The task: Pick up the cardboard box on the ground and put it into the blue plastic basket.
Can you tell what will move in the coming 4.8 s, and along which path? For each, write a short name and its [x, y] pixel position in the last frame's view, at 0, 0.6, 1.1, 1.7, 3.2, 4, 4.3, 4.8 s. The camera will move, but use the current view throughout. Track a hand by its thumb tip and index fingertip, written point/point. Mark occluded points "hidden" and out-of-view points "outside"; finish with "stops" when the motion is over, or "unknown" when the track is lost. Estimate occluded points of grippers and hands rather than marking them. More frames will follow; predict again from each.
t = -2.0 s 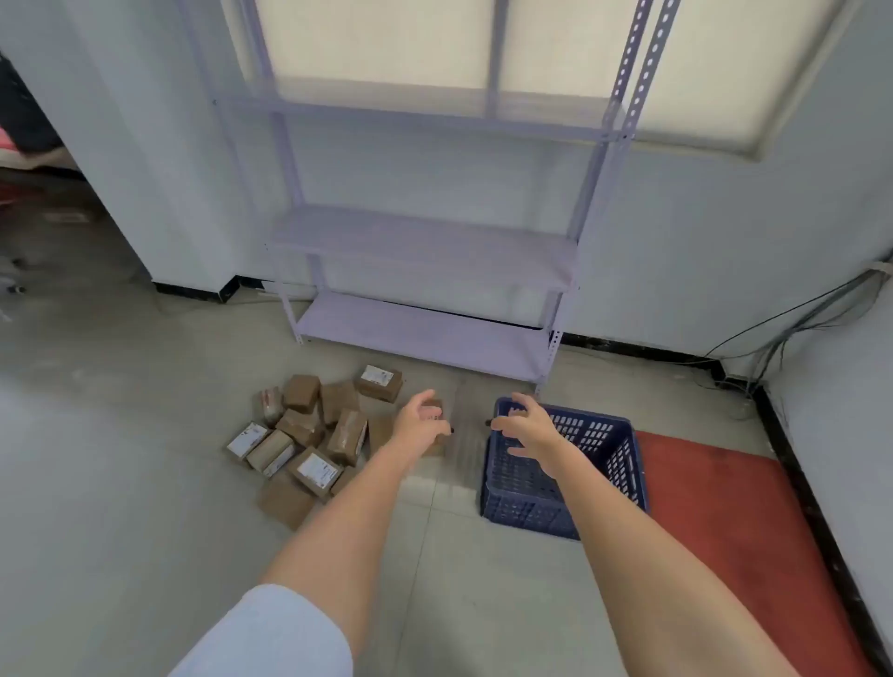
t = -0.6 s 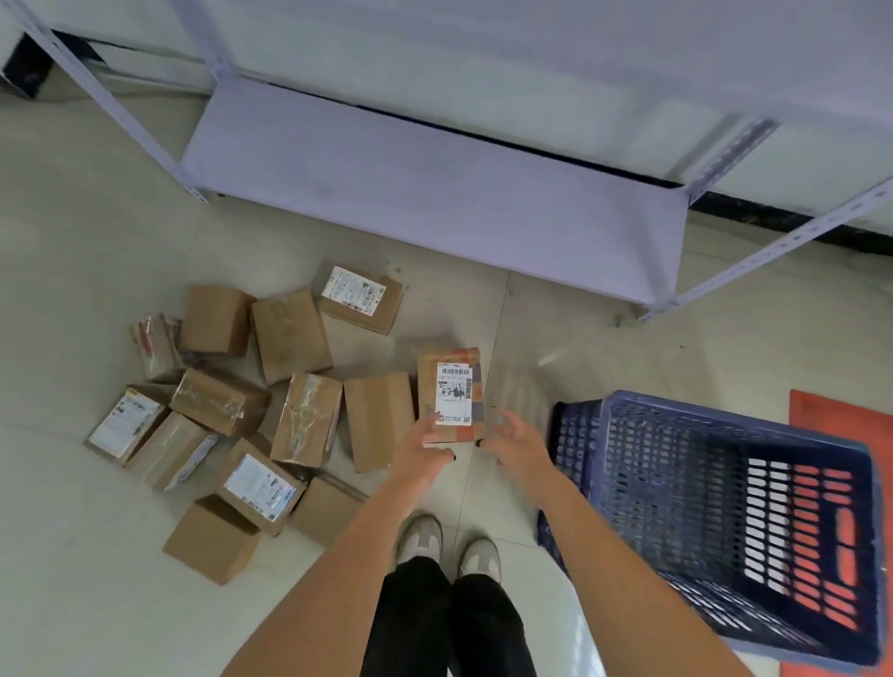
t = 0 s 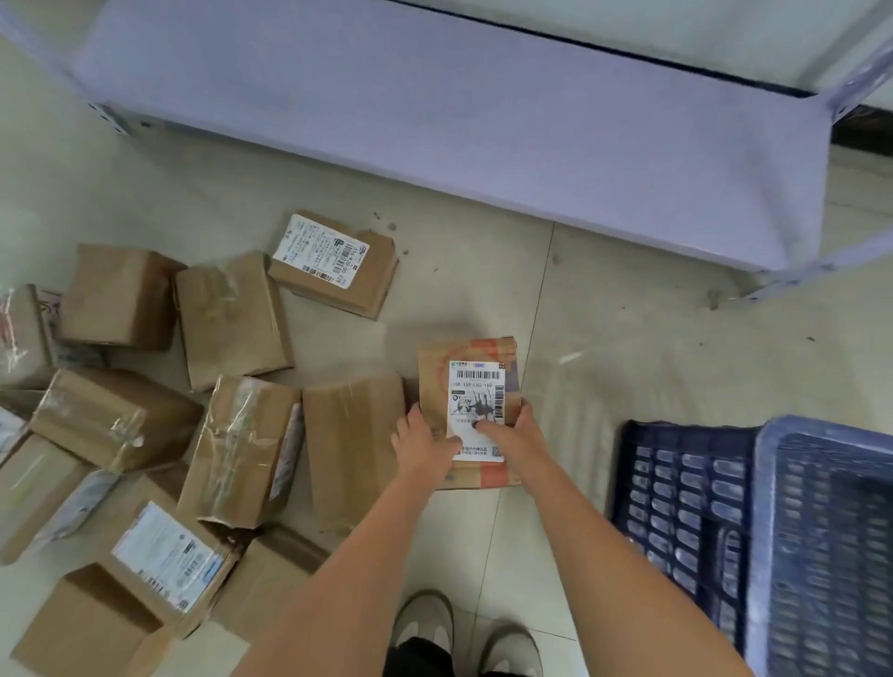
flat cardboard box with orange tape: [470, 412] [798, 462] hidden outside [779, 549] [765, 540] stops
left hand: [454, 444]/[416, 405] outside/[662, 367] unknown
right hand: [475, 426]/[501, 404] outside unknown

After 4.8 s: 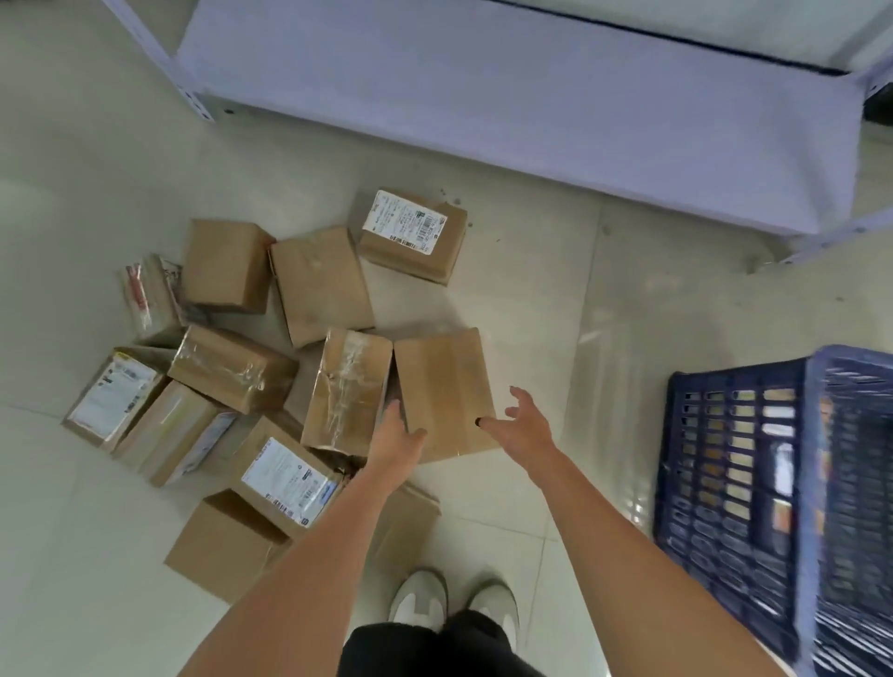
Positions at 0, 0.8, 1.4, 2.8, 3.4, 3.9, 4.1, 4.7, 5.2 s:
large cardboard box with label marked 134: [445, 394] [604, 453] hidden hidden outside [835, 468] [839, 466] [871, 470] [870, 474]
left hand: [418, 429]/[399, 400] [499, 442]/[392, 256] unknown
right hand: [477, 418]/[509, 385] outside/[837, 407] unknown

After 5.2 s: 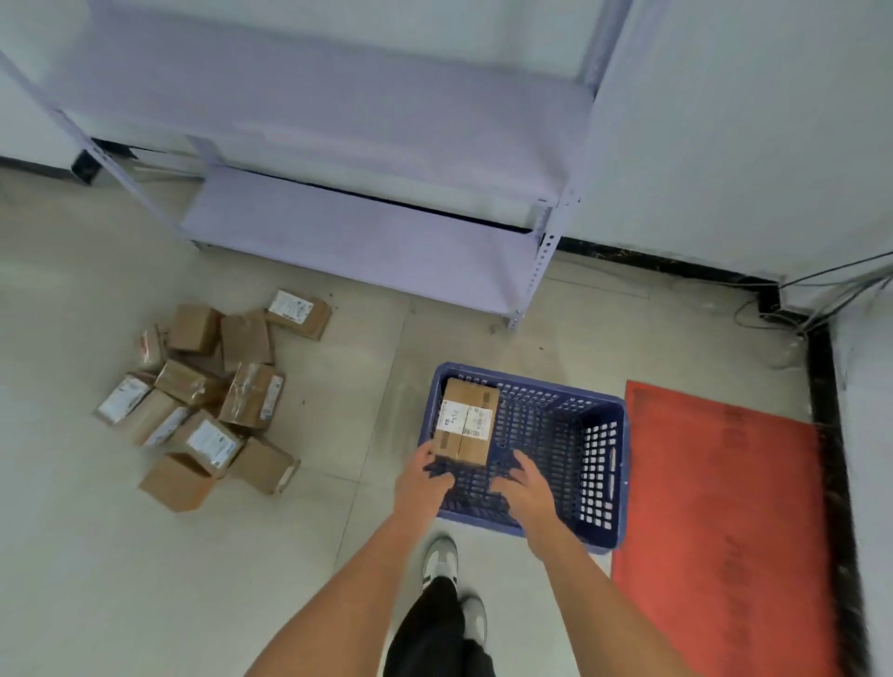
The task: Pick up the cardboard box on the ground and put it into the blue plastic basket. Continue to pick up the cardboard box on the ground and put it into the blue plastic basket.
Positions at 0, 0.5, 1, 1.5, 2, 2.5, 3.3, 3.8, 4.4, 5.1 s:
cardboard box with clear tape and side label: [253, 396] [253, 396] [253, 396] [253, 396] [253, 396] [253, 396] [234, 373] [183, 313] [352, 405] [533, 438]
left hand: [447, 483]/[438, 445] [474, 552]/[448, 494] [222, 489]/[219, 453] [24, 419]/[49, 398] [91, 382]/[107, 367] [194, 406]/[203, 392] [211, 390]/[210, 380] [145, 323]/[151, 324] [325, 419]/[305, 390] [503, 460]/[491, 408]
right hand: [485, 488]/[508, 456] [486, 556]/[531, 511] [291, 488]/[341, 443] [110, 404]/[165, 380] [156, 376]/[197, 361] [222, 403]/[244, 390] [213, 385]/[244, 374] [139, 326]/[173, 320] [369, 426]/[392, 399] [552, 464]/[571, 431]

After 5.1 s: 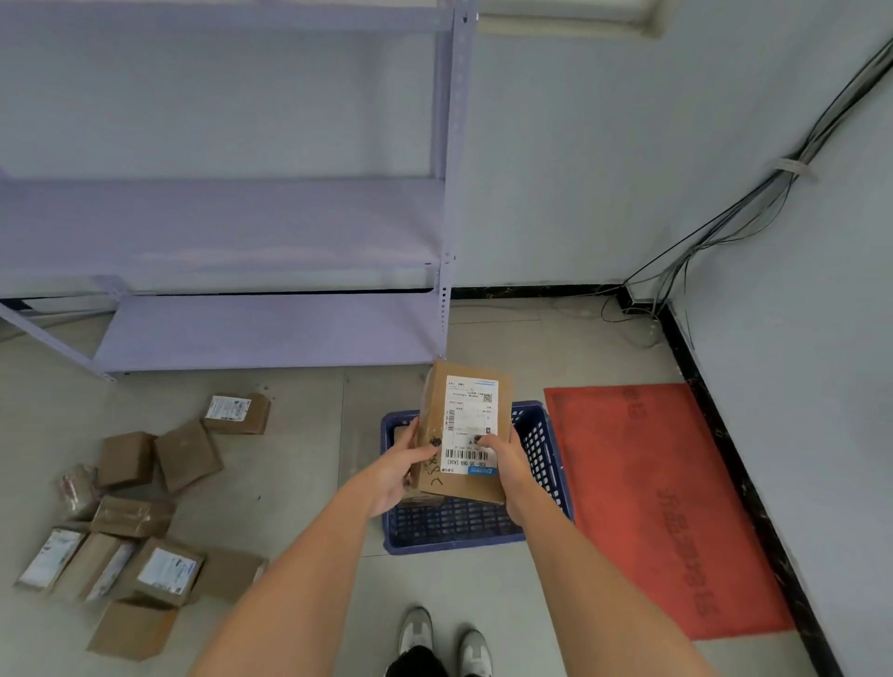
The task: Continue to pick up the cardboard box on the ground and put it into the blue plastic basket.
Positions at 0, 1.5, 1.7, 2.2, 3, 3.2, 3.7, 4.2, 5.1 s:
cardboard box with clear tape and side label: [462, 434] [473, 458] [464, 458] [464, 454] [462, 462] stops
left hand: [440, 452]/[425, 421] [468, 467]/[445, 451] [464, 469]/[442, 452] [464, 473]/[457, 451] [501, 534]/[458, 488] [459, 599]/[406, 550] outside outside [125, 594]/[109, 593]
right hand: [477, 444]/[485, 418] [473, 475]/[489, 453] [463, 471]/[480, 452] [472, 471]/[488, 452] [545, 527]/[548, 483] [507, 571]/[516, 519] outside/[257, 599] [48, 659]/[126, 587] [134, 569]/[157, 537]

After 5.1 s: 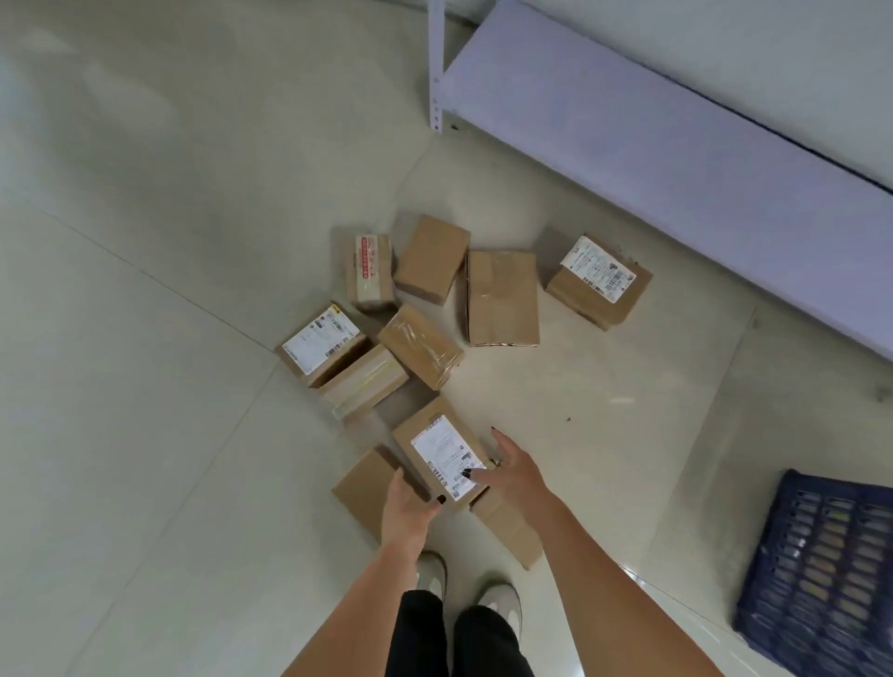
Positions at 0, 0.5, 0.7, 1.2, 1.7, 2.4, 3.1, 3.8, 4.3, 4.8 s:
cardboard box with white and blue label: [445, 452] [446, 454] [440, 456] [733, 583] hidden hidden outside outside outside outside
left hand: [446, 506]/[406, 468] [450, 466]/[408, 454] [446, 470]/[397, 450] [756, 630]/[631, 431] unknown
right hand: [469, 475]/[491, 429] [447, 461]/[465, 419] [447, 463]/[471, 414] outside/[869, 532] unknown

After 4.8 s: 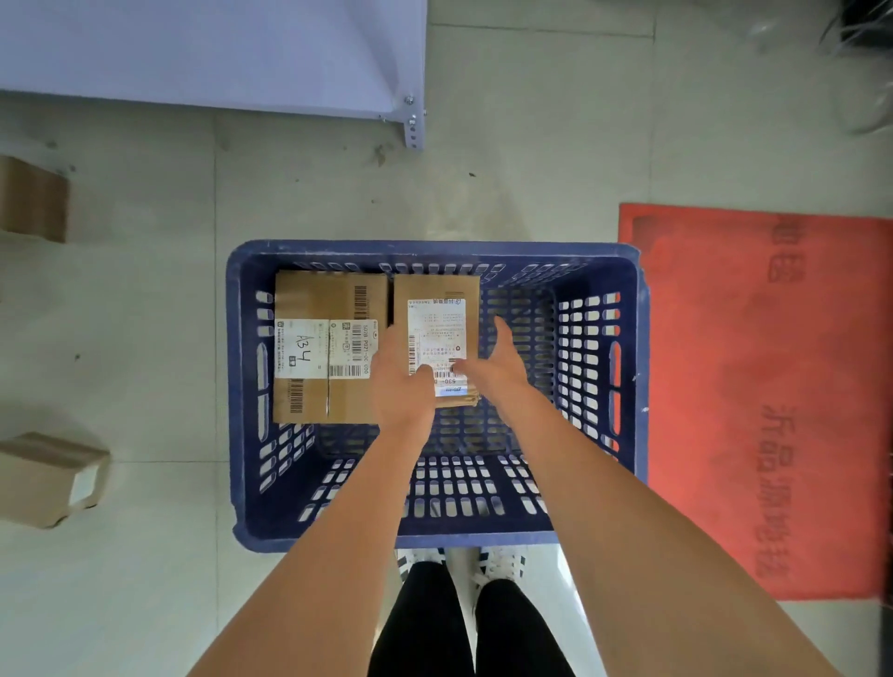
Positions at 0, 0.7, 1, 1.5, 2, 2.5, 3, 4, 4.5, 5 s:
small cardboard box with white printed label: [31, 198] [31, 198] [31, 198] [31, 198] [31, 198] [31, 198] [31, 198] outside [197, 643] [597, 501]

